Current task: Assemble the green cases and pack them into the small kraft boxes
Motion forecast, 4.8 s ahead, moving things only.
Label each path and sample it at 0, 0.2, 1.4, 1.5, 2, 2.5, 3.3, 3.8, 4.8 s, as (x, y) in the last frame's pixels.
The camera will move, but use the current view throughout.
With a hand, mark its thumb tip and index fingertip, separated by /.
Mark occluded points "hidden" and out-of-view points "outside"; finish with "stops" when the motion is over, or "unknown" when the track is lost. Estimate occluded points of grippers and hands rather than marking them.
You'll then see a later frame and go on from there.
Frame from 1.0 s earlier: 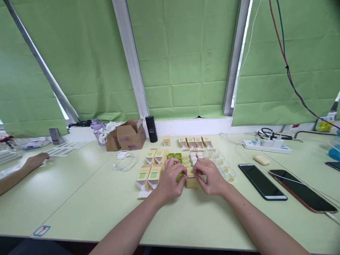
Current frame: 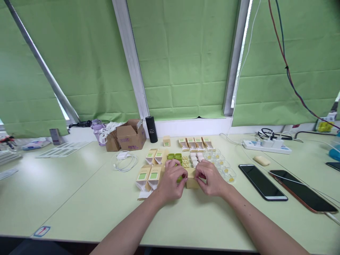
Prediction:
small kraft box with green label: (192, 179) (192, 179) (192, 178) (192, 178) (192, 179) (193, 180) (196, 179) (196, 179) (187, 156)
left hand: (184, 178)/(186, 180) (185, 179)/(186, 181) (182, 171)/(187, 171) (182, 171)/(187, 172) (182, 171)/(186, 173) (179, 174)/(188, 170) (179, 174)/(186, 175) (189, 181)/(194, 165) (187, 158)/(190, 150)
right hand: (199, 180)/(200, 181) (199, 180)/(199, 181) (201, 179)/(191, 168) (202, 180)/(191, 168) (199, 177)/(191, 167) (201, 181)/(187, 165) (207, 168)/(197, 156) (213, 162)/(205, 151) (210, 162)/(202, 152)

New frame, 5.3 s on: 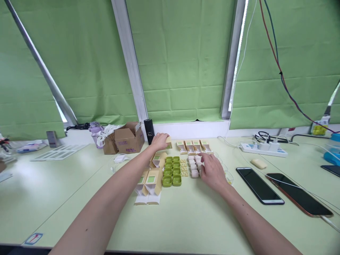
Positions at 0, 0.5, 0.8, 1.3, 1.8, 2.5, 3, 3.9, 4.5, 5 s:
green plastic case shell: (177, 181) (177, 181) (177, 181) (177, 181) (177, 181) (177, 181) (177, 181) (181, 182) (186, 168) (187, 168)
right hand: (206, 166)/(198, 157) (205, 166)/(197, 158) (204, 167)/(197, 159) (203, 167)/(197, 159) (203, 169)/(196, 159) (196, 174)/(191, 176) (186, 186)/(181, 182) (188, 183)/(184, 186) (194, 174)/(189, 168) (192, 174)/(191, 162)

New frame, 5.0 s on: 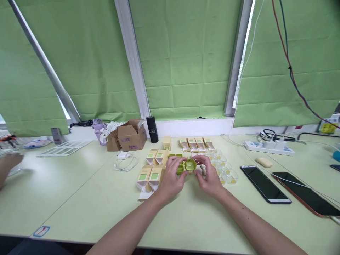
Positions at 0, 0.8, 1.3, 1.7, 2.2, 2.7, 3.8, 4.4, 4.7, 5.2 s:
green plastic case shell: (190, 165) (190, 163) (188, 163) (189, 166) (190, 164) (191, 163) (181, 158) (183, 158) stops
left hand: (187, 171)/(188, 160) (187, 166)/(186, 158) (187, 162)/(186, 162) (185, 161)/(187, 170) (186, 165)/(187, 169) (184, 167)/(185, 165) (184, 163)/(179, 152) stops
right hand: (196, 171)/(194, 159) (196, 170)/(195, 159) (196, 169)/(189, 159) (194, 171)/(190, 160) (192, 169)/(191, 159) (193, 167)/(192, 160) (192, 167)/(189, 171) (192, 173)/(190, 174) (195, 168)/(192, 170) (198, 158)/(199, 157)

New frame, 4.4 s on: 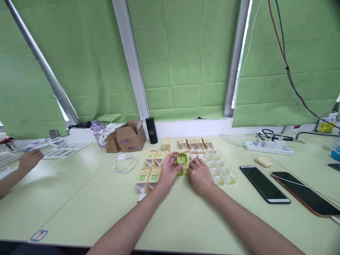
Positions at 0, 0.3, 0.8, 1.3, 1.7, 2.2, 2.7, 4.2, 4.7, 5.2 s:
green plastic case shell: (182, 159) (182, 159) (183, 160) (185, 161) (185, 162) (185, 162) (186, 162) (187, 166) stops
small pale yellow plastic insert: hidden hidden (198, 160) (196, 160) (195, 157) (196, 157) (193, 161) (188, 166) hidden hidden
left hand: (184, 164)/(178, 154) (185, 164)/(178, 154) (185, 165)/(179, 155) (186, 167)/(181, 157) (186, 167)/(182, 157) (186, 167)/(182, 157) (187, 167)/(182, 158) (188, 171)/(187, 161) stops
right hand: (191, 174)/(190, 175) (195, 169)/(192, 171) (198, 159)/(199, 158) (197, 159)/(195, 159) (195, 158)/(194, 157) (196, 158)/(196, 158) (192, 162)/(194, 160) (193, 165)/(189, 165) stops

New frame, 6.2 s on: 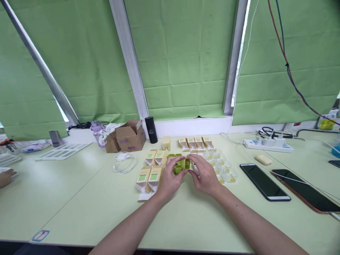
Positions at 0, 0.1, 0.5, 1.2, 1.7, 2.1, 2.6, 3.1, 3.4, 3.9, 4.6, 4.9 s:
left hand: (186, 169)/(185, 158) (186, 170)/(185, 158) (185, 166)/(182, 158) (187, 164)/(185, 165) stops

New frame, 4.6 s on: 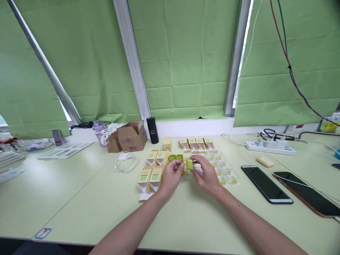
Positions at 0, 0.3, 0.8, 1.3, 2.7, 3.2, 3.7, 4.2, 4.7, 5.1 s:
left hand: (187, 163)/(184, 166) (186, 163)/(184, 166) (182, 161)/(180, 162) (183, 165)/(182, 162) (187, 168)/(187, 159) (187, 168)/(187, 159) (187, 168)/(187, 159) (188, 168)/(186, 158) (185, 167)/(185, 158) (186, 170)/(188, 158)
right hand: (193, 169)/(190, 159) (193, 169)/(190, 159) (196, 168)/(192, 157) (194, 170)/(189, 158) (194, 169)/(185, 164) (193, 169)/(186, 166) (194, 169)/(186, 165) (193, 168)/(186, 165) (196, 161)/(195, 163) (195, 159)/(195, 166)

